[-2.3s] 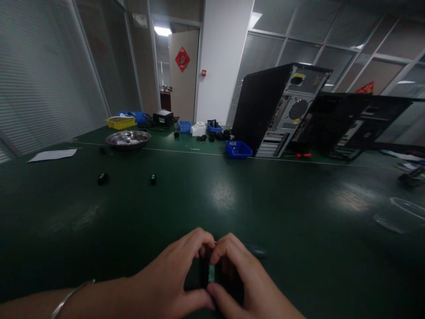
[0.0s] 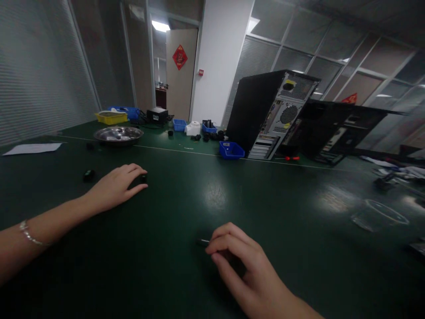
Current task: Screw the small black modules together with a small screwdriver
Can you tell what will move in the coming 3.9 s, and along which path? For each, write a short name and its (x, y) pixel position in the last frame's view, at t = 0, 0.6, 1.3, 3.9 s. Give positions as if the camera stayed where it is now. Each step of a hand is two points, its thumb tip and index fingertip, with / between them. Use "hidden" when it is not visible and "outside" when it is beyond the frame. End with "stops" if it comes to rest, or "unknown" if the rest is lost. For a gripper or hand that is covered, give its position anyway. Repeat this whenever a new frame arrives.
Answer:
small black module: (140, 180) (185, 234) (186, 245) (186, 255)
small dark green screwdriver: (211, 243) (227, 254) (225, 251) (228, 264)
tiny green circuit board: hidden (185, 232) (186, 243) (187, 253)
left hand: (146, 185)/(148, 175) (177, 239)/(191, 229) (173, 253)/(196, 239) (162, 193)/(169, 193)
right hand: (217, 258)/(205, 261) (226, 260)/(211, 248) (222, 258)/(209, 251) (240, 208)/(230, 202)

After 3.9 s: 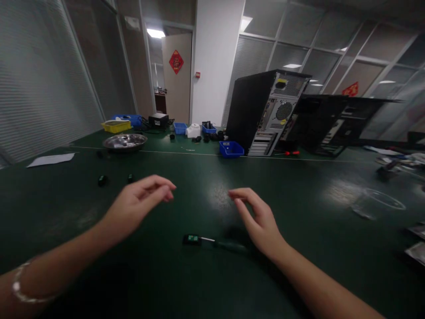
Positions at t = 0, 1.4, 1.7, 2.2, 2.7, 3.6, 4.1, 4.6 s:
small black module: (192, 239) (189, 235) (188, 236) (183, 235) (184, 238) (184, 239) (184, 249) (185, 240)
small dark green screwdriver: (227, 245) (221, 241) (218, 239) (215, 241) (215, 239) (220, 228) (219, 229) (217, 242)
tiny green circuit board: (193, 237) (190, 233) (188, 235) (184, 234) (184, 235) (185, 238) (185, 247) (185, 239)
left hand: (168, 189)/(174, 189) (190, 243)/(199, 231) (186, 242)/(193, 238) (185, 243)/(190, 238) (184, 246)/(190, 242) (172, 245)/(196, 226) (178, 254)/(197, 237) (182, 247)/(186, 241)
right hand: (236, 198)/(228, 194) (216, 256)/(211, 240) (216, 248)/(211, 242) (212, 247)/(208, 244) (212, 247)/(205, 243) (214, 233)/(209, 230) (214, 233)/(208, 229) (214, 249)/(206, 249)

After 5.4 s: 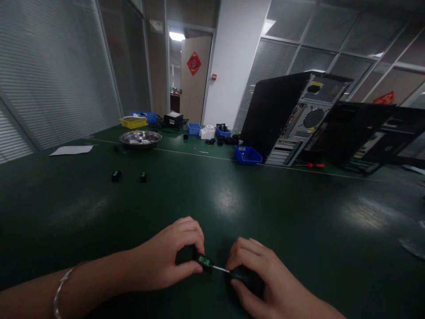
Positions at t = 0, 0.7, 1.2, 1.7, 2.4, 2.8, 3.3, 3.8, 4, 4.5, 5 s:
small black module: (205, 263) (205, 265) (204, 265) (206, 268) (205, 265) (205, 265) (206, 284) (205, 284) (205, 285) (207, 292) (208, 291)
small dark green screwdriver: (242, 276) (245, 278) (242, 276) (244, 265) (217, 260) stops
tiny green circuit board: (205, 261) (205, 263) (203, 262) (198, 294) outside (206, 315) (224, 269) (229, 270) (227, 272) (229, 272) (220, 276)
left hand: (200, 270)/(202, 264) (200, 271)/(202, 264) (201, 271)/(202, 262) (201, 279)/(205, 266) (200, 268)/(204, 264) (200, 270)/(205, 264) (199, 290)/(209, 284) (198, 290)/(209, 287) (198, 290)/(209, 285) (198, 295)/(211, 291) (199, 294)/(210, 283)
right hand: (239, 285)/(232, 287) (244, 288)/(233, 285) (240, 285)/(228, 281) (237, 268)/(229, 268) outside outside (227, 274)/(218, 266) (232, 280)/(228, 270) (233, 282)/(229, 276) (231, 275)/(224, 271) (216, 290)/(211, 272)

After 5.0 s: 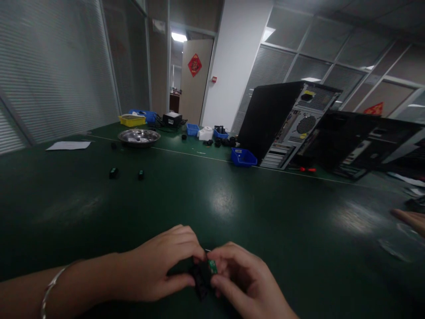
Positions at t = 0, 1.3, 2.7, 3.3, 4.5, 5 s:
small black module: (141, 174) (141, 174) hidden hidden (176, 194) (199, 248)
small black module: (201, 281) (200, 278) (159, 179) hidden (151, 174) (151, 174)
small dark green screwdriver: (209, 251) (209, 251) (209, 251) (209, 251) (237, 256) (230, 256)
tiny green circuit board: (212, 267) (202, 280) (160, 177) hidden (151, 172) (151, 172)
tiny green circuit board: (141, 172) (141, 172) hidden hidden hidden (201, 247)
left hand: (192, 284)/(203, 274) (191, 276)/(190, 270) (162, 183)/(161, 177) unknown
right hand: (208, 278)/(204, 263) (202, 293)/(191, 279) (203, 296)/(194, 311) (199, 294)/(195, 306) (233, 262)/(222, 251) (226, 260)/(214, 255)

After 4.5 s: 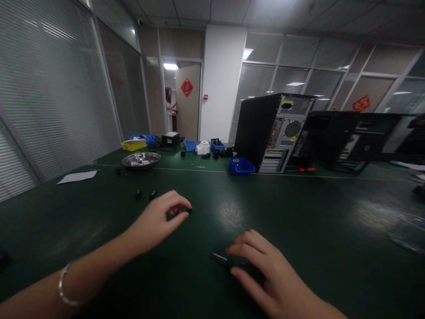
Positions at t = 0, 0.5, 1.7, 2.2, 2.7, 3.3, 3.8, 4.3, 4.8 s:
small black module: (178, 211) (203, 262) (201, 259) (202, 256) (206, 260) (203, 256) stops
small dark green screwdriver: (236, 263) (233, 267) (231, 266) (233, 267) (236, 272) (236, 270) (237, 270) (234, 272) (232, 268)
left hand: (180, 213)/(185, 209) (202, 271)/(210, 263) (201, 269)/(205, 265) (200, 261)/(207, 260) (205, 266)/(211, 263) (201, 261)/(213, 255) (201, 264)/(211, 255) (205, 267)/(209, 260) (205, 267)/(208, 258)
right hand: (235, 271)/(225, 262) (231, 272)/(218, 268) (229, 270)/(218, 271) (228, 273)/(208, 260) (229, 277)/(208, 260) (229, 274)/(210, 262) (230, 275)/(211, 260) (227, 278)/(207, 262) (226, 275)/(206, 262)

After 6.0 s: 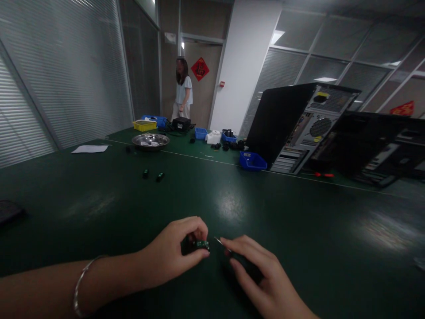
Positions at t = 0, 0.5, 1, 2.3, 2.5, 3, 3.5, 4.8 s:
small black module: (201, 245) (202, 259) (207, 263) (207, 253) (205, 254) (208, 262) (208, 258) (216, 258)
small dark green screwdriver: (240, 256) (246, 257) (249, 255) (243, 259) (248, 252) (246, 258) (229, 244) (229, 244)
tiny green circuit board: (202, 244) (203, 257) (207, 261) (207, 251) (205, 265) (205, 265) hidden (238, 262)
left hand: (205, 254)/(206, 247) (199, 244)/(205, 256) (198, 262)/(212, 262) (207, 264)/(211, 253) (207, 280)/(212, 244) (202, 268)/(218, 253) (202, 264)/(218, 258) (216, 275)/(228, 252)
right hand: (232, 263)/(217, 245) (235, 258)/(221, 239) (237, 256)/(223, 239) (235, 262)/(219, 248) (238, 253)/(224, 238) (238, 257)/(223, 245) (202, 291)/(203, 290) (240, 261)/(235, 255)

